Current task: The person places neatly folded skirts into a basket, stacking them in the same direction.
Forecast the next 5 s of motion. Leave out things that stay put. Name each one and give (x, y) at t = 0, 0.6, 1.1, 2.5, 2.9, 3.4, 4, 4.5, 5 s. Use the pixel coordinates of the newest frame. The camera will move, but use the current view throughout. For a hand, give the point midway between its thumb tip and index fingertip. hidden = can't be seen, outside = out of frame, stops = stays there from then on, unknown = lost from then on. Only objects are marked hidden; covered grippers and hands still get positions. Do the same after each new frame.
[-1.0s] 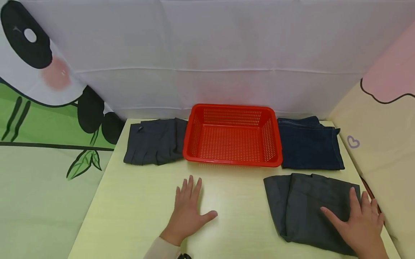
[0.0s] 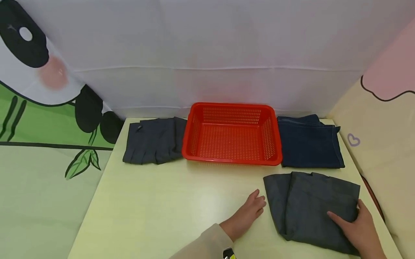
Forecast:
gray-green folded pleated skirt: (313, 209) (311, 210) (308, 211) (261, 212) (246, 211) (231, 208) (233, 204) (239, 192) (239, 160)
left hand: (256, 193) (279, 198) (280, 203) (238, 207) (224, 206) (209, 202) (209, 198) (212, 185) (211, 153)
right hand: (341, 203) (329, 205) (322, 203) (271, 201) (257, 201) (241, 198) (245, 196) (253, 185) (256, 153)

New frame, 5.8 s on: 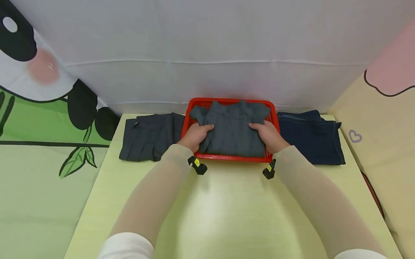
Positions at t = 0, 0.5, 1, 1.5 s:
left hand: (207, 125) (205, 135) (203, 141) (201, 136)
right hand: (243, 122) (245, 133) (245, 134) (250, 124)

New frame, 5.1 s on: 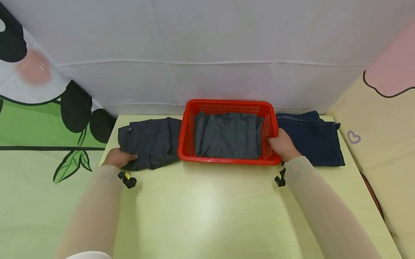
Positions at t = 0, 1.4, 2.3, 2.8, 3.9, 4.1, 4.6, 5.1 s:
dark gray folded skirt with button: (149, 144) (166, 187) (221, 201) (234, 200) stops
left hand: (123, 154) (137, 197) (189, 208) (203, 207) stops
right hand: (263, 136) (262, 137) (262, 136) (262, 136) (276, 182) (265, 190) (241, 197) (240, 196)

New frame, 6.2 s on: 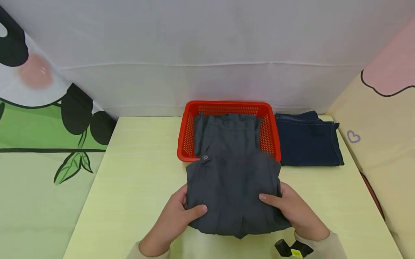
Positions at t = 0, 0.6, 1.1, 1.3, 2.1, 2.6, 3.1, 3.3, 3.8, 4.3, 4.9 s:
dark gray folded skirt with button: (235, 193) (232, 143) (228, 134) stops
left hand: (202, 192) (200, 138) (198, 134) (195, 139) (196, 143) (186, 130) (179, 132) stops
right hand: (251, 185) (245, 136) (244, 130) (246, 138) (246, 137) (247, 132) (256, 128) (263, 129) (280, 132) (315, 139) (324, 144)

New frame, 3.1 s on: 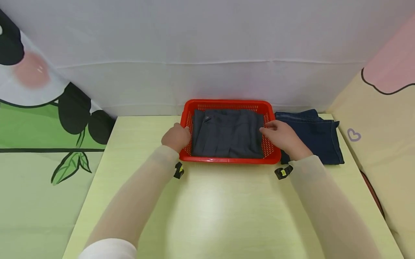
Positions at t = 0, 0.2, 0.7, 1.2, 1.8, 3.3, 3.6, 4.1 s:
folded blue denim skirt: (309, 138) (309, 138) (309, 138) (309, 138) (308, 138) (308, 141) (309, 144) (312, 156)
right hand: (256, 127) (263, 128) (280, 131) (315, 137) (324, 143) (321, 149) (322, 153) (325, 164)

